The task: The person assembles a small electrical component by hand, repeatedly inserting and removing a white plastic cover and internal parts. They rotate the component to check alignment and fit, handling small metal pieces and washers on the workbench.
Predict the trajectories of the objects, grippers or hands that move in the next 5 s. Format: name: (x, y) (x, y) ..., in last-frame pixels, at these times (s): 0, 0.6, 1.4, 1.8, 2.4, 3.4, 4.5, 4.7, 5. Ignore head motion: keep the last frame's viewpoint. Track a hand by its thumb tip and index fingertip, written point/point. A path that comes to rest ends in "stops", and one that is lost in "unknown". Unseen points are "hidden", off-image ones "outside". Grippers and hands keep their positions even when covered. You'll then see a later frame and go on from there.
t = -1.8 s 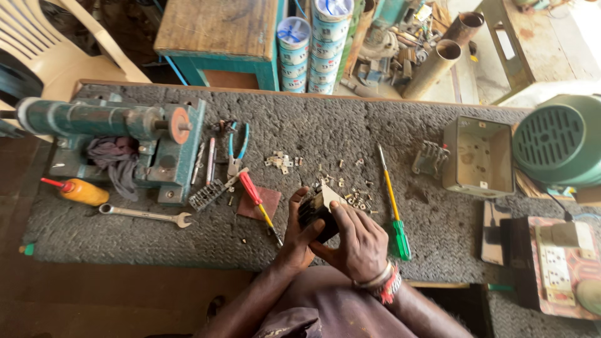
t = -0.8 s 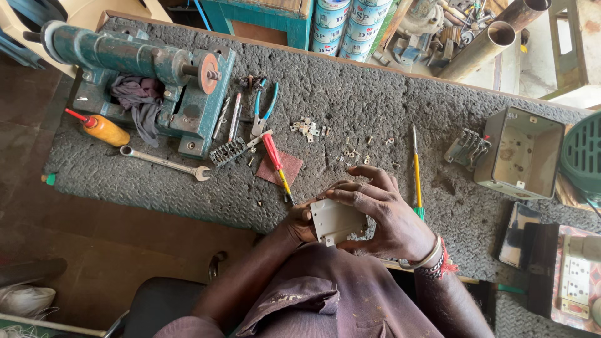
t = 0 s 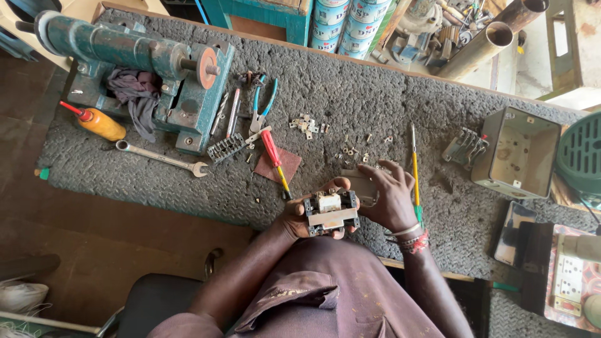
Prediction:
black contactor body: (332, 213) (336, 210) (355, 185) (347, 193) (338, 191) (338, 195) (328, 189) (330, 191) (332, 195)
metal core bar: (332, 218) (338, 216) (357, 187) (349, 195) (343, 202) (342, 210) (382, 200) stops
white plastic coil bobbin: (329, 205) (333, 202) (350, 177) (343, 186) (337, 190) (340, 195) (328, 187) (331, 190) (336, 195)
left hand: (300, 209)/(349, 182) (306, 205)/(350, 173) (330, 180)/(343, 163) (341, 185)/(342, 175) (339, 190)/(343, 178) (342, 197)/(343, 182) (324, 182)/(323, 167) (327, 184)/(328, 170) (333, 186)/(333, 175)
right hand: (352, 204)/(361, 165) (344, 231)/(343, 199) (338, 204)/(384, 165) (331, 212)/(366, 177) (356, 205)/(348, 192) (354, 211)/(354, 200) (390, 206)/(390, 200) (379, 203)/(387, 189) (342, 213)/(340, 176)

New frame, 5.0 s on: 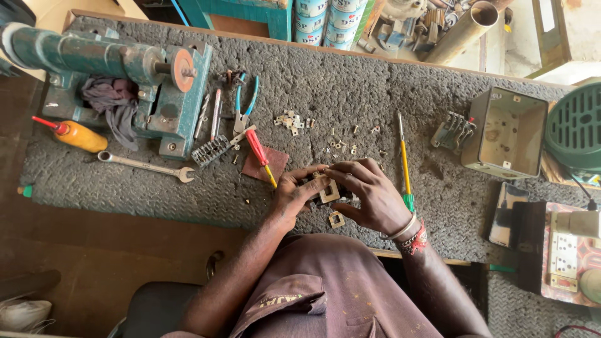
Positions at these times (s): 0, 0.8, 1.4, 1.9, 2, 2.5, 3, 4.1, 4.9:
black contactor body: (324, 190) (336, 189) (333, 184) (330, 177) (330, 176) (330, 175) (335, 167) (361, 103) (362, 99)
white plastic coil bobbin: (328, 190) (340, 188) (415, 183) (358, 175) (351, 176) (340, 177) (348, 155) (367, 85) (368, 82)
left hand: (325, 181)/(325, 170) (327, 178)/(334, 167) (324, 175)/(331, 162) (321, 170)/(325, 157) (321, 172)/(324, 157) (323, 170)/(326, 153) (320, 149)/(334, 143) (349, 78)/(356, 70) (350, 73)/(358, 68)
right hand: (335, 207)/(329, 170) (344, 206)/(339, 170) (431, 193)/(420, 174) (362, 190)/(363, 165) (350, 187)/(358, 166) (336, 190)/(346, 170) (356, 163)/(360, 155) (382, 88)/(386, 78) (384, 79)/(388, 71)

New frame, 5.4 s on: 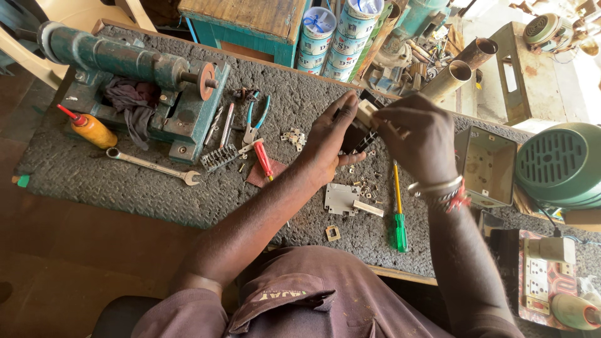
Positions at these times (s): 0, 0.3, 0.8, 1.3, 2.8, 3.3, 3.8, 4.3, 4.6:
black contactor body: (358, 125) (354, 135) (337, 173) (303, 181) (323, 206) (323, 204) (325, 202) (316, 198) (298, 190)
white plastic coil bobbin: (367, 113) (359, 130) (341, 173) (305, 180) (328, 209) (326, 207) (327, 203) (317, 200) (299, 191)
tan square washer: (333, 233) (333, 233) (333, 233) (333, 233) (329, 205) (327, 203) (328, 200) (316, 196) (298, 186)
left hand: (350, 102)/(349, 95) (354, 138)/(351, 108) (339, 178)/(337, 150) (305, 180)/(299, 157) (325, 211)/(321, 181) (320, 210)/(322, 183) (325, 205)/(324, 180) (312, 196)/(312, 181) (291, 187)/(285, 168)
right hand: (375, 117)/(375, 113) (362, 147)/(364, 139) (343, 197)/(349, 178) (348, 229)/(347, 222) (339, 217)/(332, 203) (339, 223)/(329, 204) (340, 223)/(329, 205) (360, 205)/(366, 188) (360, 222)/(359, 210)

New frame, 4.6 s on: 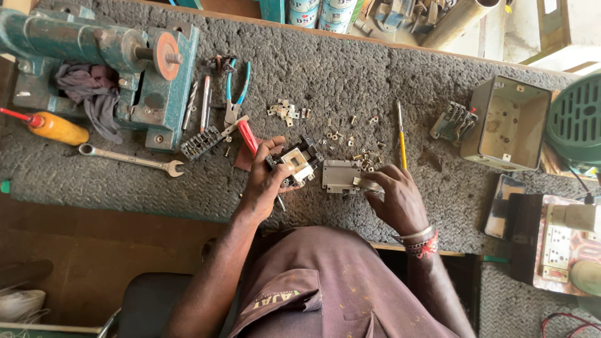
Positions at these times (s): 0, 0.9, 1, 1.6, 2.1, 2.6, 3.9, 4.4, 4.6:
black contactor body: (296, 164) (329, 182) (329, 183) (338, 183) (342, 198) (344, 202) (334, 189) stops
metal core bar: (368, 185) (347, 181) (345, 180) (372, 165) (345, 183) (349, 186) hidden hidden hidden
white plastic coil bobbin: (298, 165) (339, 189) (340, 190) (339, 188) (340, 205) (338, 209) (334, 189) (333, 185) (329, 184)
tan square washer: (295, 161) hidden hidden (339, 185) (341, 202) (340, 205) (334, 189) hidden hidden
left hand: (287, 164)/(282, 141) (332, 189)/(322, 156) (334, 189)/(322, 154) (332, 190)/(323, 155) (334, 207)/(324, 144) (333, 208)/(333, 141) (336, 192)/(338, 164) (340, 191)/(333, 162) (340, 188)/(336, 160)
right hand: (365, 191)/(365, 178) (352, 188)/(346, 175) (351, 189)/(346, 175) (376, 175)/(374, 159) (345, 199)/(337, 175) (345, 206)/(330, 181) (371, 179)/(373, 167) (348, 193)/(360, 160) (346, 189)/(352, 161)

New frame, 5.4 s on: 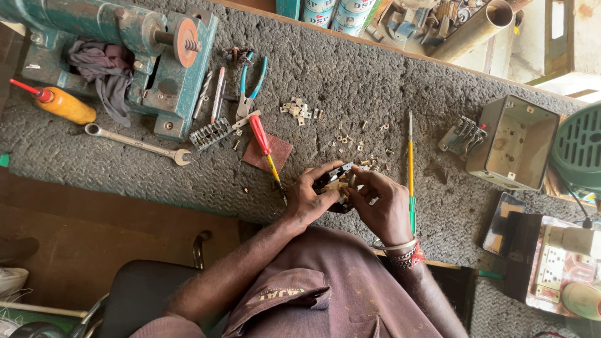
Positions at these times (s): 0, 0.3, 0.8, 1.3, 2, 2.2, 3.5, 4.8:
black contactor body: (335, 187) (334, 186) (331, 188) (332, 186) (328, 186) (325, 186) (336, 183) (291, 172)
metal core bar: hidden hidden hidden hidden hidden hidden (330, 182) (294, 168)
white plastic coil bobbin: (335, 189) (334, 188) (330, 189) (332, 187) (328, 187) (324, 188) (333, 185) (292, 176)
left hand: (337, 191)/(338, 163) (339, 192)/(337, 163) (337, 192)/(335, 165) (339, 189)/(337, 162) (338, 188)/(335, 164) (336, 188)/(334, 165) (327, 183)/(323, 156) (287, 169)/(285, 149)
right hand: (347, 190)/(353, 168) (350, 192)/(351, 168) (345, 193)/(342, 172) (344, 190)/(345, 173) (345, 198)/(345, 175) (339, 197)/(337, 175) (343, 200)/(352, 170) (338, 196)/(345, 162)

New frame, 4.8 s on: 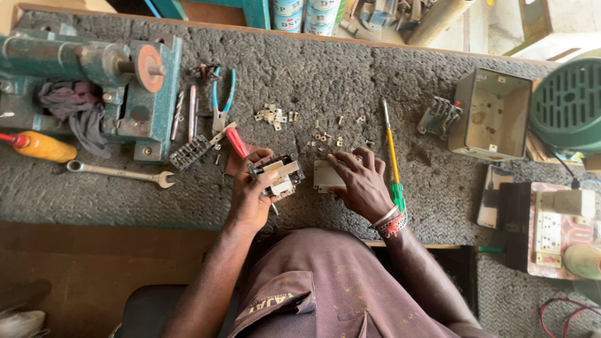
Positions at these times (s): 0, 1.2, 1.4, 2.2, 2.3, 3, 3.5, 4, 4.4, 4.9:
black contactor body: (278, 177) (302, 171) (303, 172) (306, 172) (310, 173) (322, 181) stops
light grey cover plate: (331, 177) (339, 194) (339, 193) (355, 177) (359, 168) (329, 177) (331, 177) (330, 179) stops
metal core bar: (281, 172) (306, 167) (306, 167) (306, 169) (310, 171) hidden hidden hidden hidden hidden
white plastic coil bobbin: (280, 180) (304, 174) (305, 175) (307, 176) (311, 177) hidden hidden hidden hidden hidden
left hand: (273, 175)/(270, 155) (298, 169)/(294, 157) (298, 170)/(294, 158) (277, 156)/(297, 156) (277, 156)/(300, 158) (304, 163)/(327, 161) (306, 163)/(323, 161) (303, 163)/(319, 160) (305, 162)/(322, 166) (306, 165)/(320, 169)
right hand: (330, 193)/(332, 158) (335, 211)/(344, 171) (337, 211)/(345, 171) (351, 196)/(361, 157) (356, 189)/(368, 149) (333, 201)/(326, 150) (334, 200)/(328, 151) (332, 204)/(327, 154) (333, 205)/(326, 157) (332, 208)/(326, 159)

